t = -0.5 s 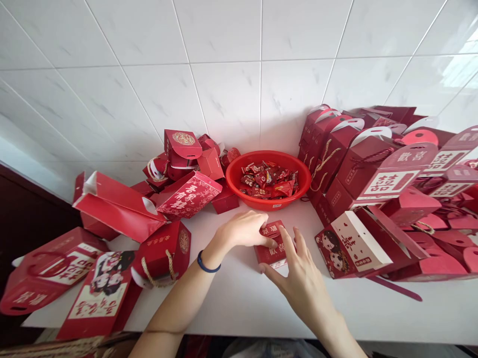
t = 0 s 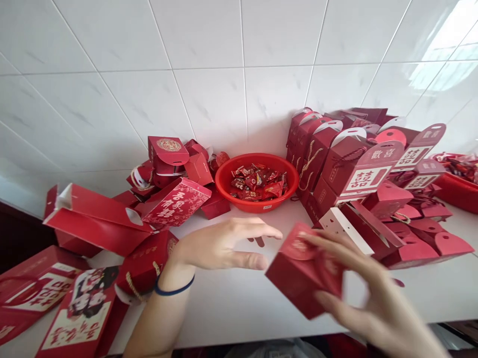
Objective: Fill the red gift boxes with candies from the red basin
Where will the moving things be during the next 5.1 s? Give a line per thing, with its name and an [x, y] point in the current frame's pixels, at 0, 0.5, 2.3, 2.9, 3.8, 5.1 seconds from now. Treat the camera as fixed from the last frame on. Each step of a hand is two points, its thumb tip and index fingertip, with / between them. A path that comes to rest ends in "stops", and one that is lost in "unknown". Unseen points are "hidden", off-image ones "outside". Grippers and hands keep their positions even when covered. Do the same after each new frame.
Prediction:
small red gift box with rounded flaps: [306, 271] [471, 178] hidden hidden hidden hidden
red gift box with gold emblem and cord handles: [167, 159] [167, 159] [167, 159] [167, 159] [240, 200] [260, 238]
large red gift bag with cut-out handle: [97, 221] [97, 221] outside [27, 330] stops
left hand: [271, 265]/[280, 243] [263, 258]/[271, 238] [46, 207]/[16, 199] [197, 168]/[192, 155] [226, 173]/[213, 187] [241, 224]/[259, 218]
right hand: [316, 290]/[310, 242] [420, 163]/[449, 147] [281, 232]/[277, 234] [270, 234]/[266, 236] [283, 216]/[279, 201] [279, 234]/[269, 216]

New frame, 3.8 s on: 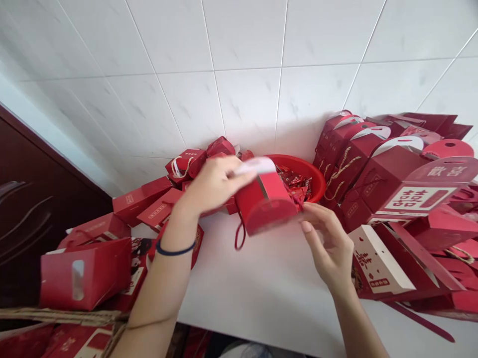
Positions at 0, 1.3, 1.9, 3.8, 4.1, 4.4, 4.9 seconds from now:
red gift box with gold emblem and cord handles: [265, 199] [278, 241] [273, 237] stops
left hand: [254, 171]/[240, 183] [260, 223]/[279, 220] [272, 236]/[265, 226] unknown
right hand: [306, 223]/[304, 206] [298, 240]/[289, 220] [279, 237]/[284, 213] [295, 167]/[294, 171] [296, 167]/[294, 172] [295, 167]/[294, 172] [291, 169]/[292, 171]

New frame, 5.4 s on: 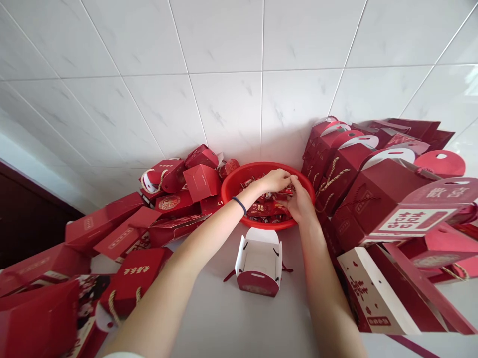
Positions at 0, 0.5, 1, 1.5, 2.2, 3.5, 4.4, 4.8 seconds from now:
handful of wrapped candies: hidden [294, 189] [297, 191] [299, 192] [304, 192] [305, 192] [305, 203] [299, 213]
handful of red and yellow wrapped candies: hidden hidden hidden [264, 195] [271, 188] [272, 194] [254, 249] [246, 302]
left hand: [291, 180]/[291, 188] [273, 181]/[277, 183] [274, 193]/[272, 188] [278, 193]/[276, 191] [278, 183]/[282, 183] [281, 194]/[283, 195] [270, 232]/[272, 231] [285, 233]/[273, 235]
right hand: [290, 173]/[283, 178] [298, 180]/[297, 179] [296, 180]/[298, 181] [295, 181]/[301, 181] [311, 184]/[307, 179] [311, 182]/[306, 179] [305, 191]/[299, 179] [294, 200]/[289, 189]

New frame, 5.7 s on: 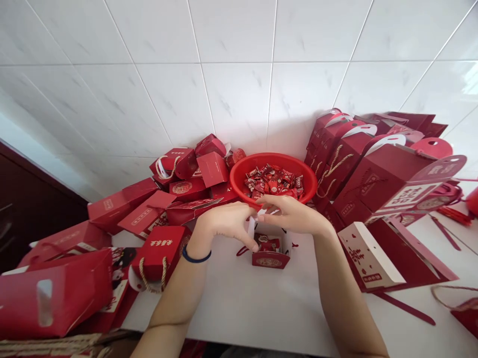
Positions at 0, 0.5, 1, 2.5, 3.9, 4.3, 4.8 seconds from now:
red gift box with gold emblem and cord handles: [270, 243] [271, 243] [270, 245] [293, 253] [385, 260] [394, 263] hidden
small red floral paper gift bag: [190, 210] [190, 210] [190, 210] [190, 210] [190, 210] [205, 209] [245, 226]
left hand: [257, 251]/[256, 229] [261, 238]/[259, 228] [265, 238]/[260, 235] [281, 256]/[283, 246] [219, 197]/[217, 182] [213, 205]/[214, 209] [240, 197]/[250, 186]
right hand: [259, 217]/[253, 209] [288, 231]/[288, 222] [271, 246]/[274, 231] [287, 263]/[300, 238] [354, 247]/[374, 230] [277, 235]/[275, 227] [241, 233]/[246, 211]

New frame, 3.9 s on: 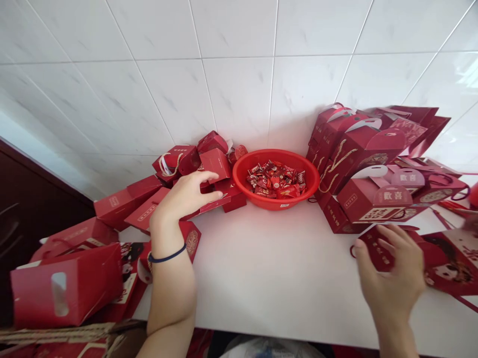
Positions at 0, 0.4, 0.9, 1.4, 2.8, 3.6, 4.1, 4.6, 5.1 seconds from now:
small red floral paper gift bag: [205, 204] [211, 205] [253, 221] [271, 225] [269, 229] stops
left hand: [224, 191]/[221, 178] [218, 200]/[218, 203] [245, 191]/[254, 180] [267, 194]/[267, 188] [284, 159]/[287, 164] [285, 175]/[287, 173] [283, 161]/[283, 164] [282, 182]/[290, 180] [281, 169]/[277, 169]
right hand: [358, 238]/[377, 221] [282, 227]/[279, 220] [247, 226]/[251, 204] [279, 205]/[275, 209] [299, 160]/[301, 159] [308, 157]/[307, 158] stops

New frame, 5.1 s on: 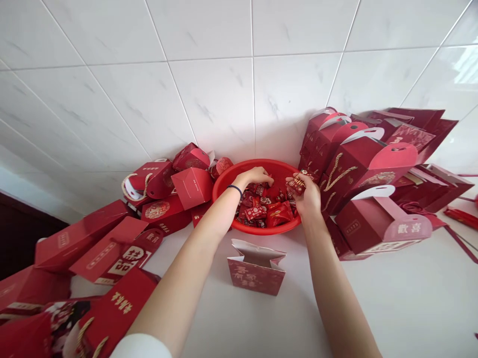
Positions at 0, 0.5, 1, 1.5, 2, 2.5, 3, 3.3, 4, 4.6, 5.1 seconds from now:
small red floral paper gift bag: [256, 268] [256, 268] [256, 268] [256, 268] [256, 268] [256, 268] [277, 253] stops
handful of dark red and gold wrapped candies: [297, 184] [296, 184] [296, 183] [296, 184] [292, 186] [275, 222] [288, 212] [289, 209] [293, 207] stops
handful of red wrapped candies: hidden hidden hidden hidden [263, 181] [244, 187] [258, 233] [259, 230] [269, 225] [278, 236] hidden
left hand: [270, 185]/[266, 186] [273, 187]/[269, 187] [262, 184]/[260, 181] [271, 191]/[269, 186] [269, 185]/[270, 184] [260, 199]/[260, 180] [260, 243]/[274, 228] [272, 240]/[280, 221] [267, 232]/[285, 215] [289, 223]/[308, 219] [293, 234]/[295, 217]
right hand: [296, 175]/[296, 175] [296, 174]/[296, 175] [295, 174]/[295, 175] [294, 175]/[294, 175] [288, 175]/[290, 176] [258, 247]/[260, 223] [270, 232]/[268, 218] [274, 230]/[275, 218] [281, 226]/[282, 218] stops

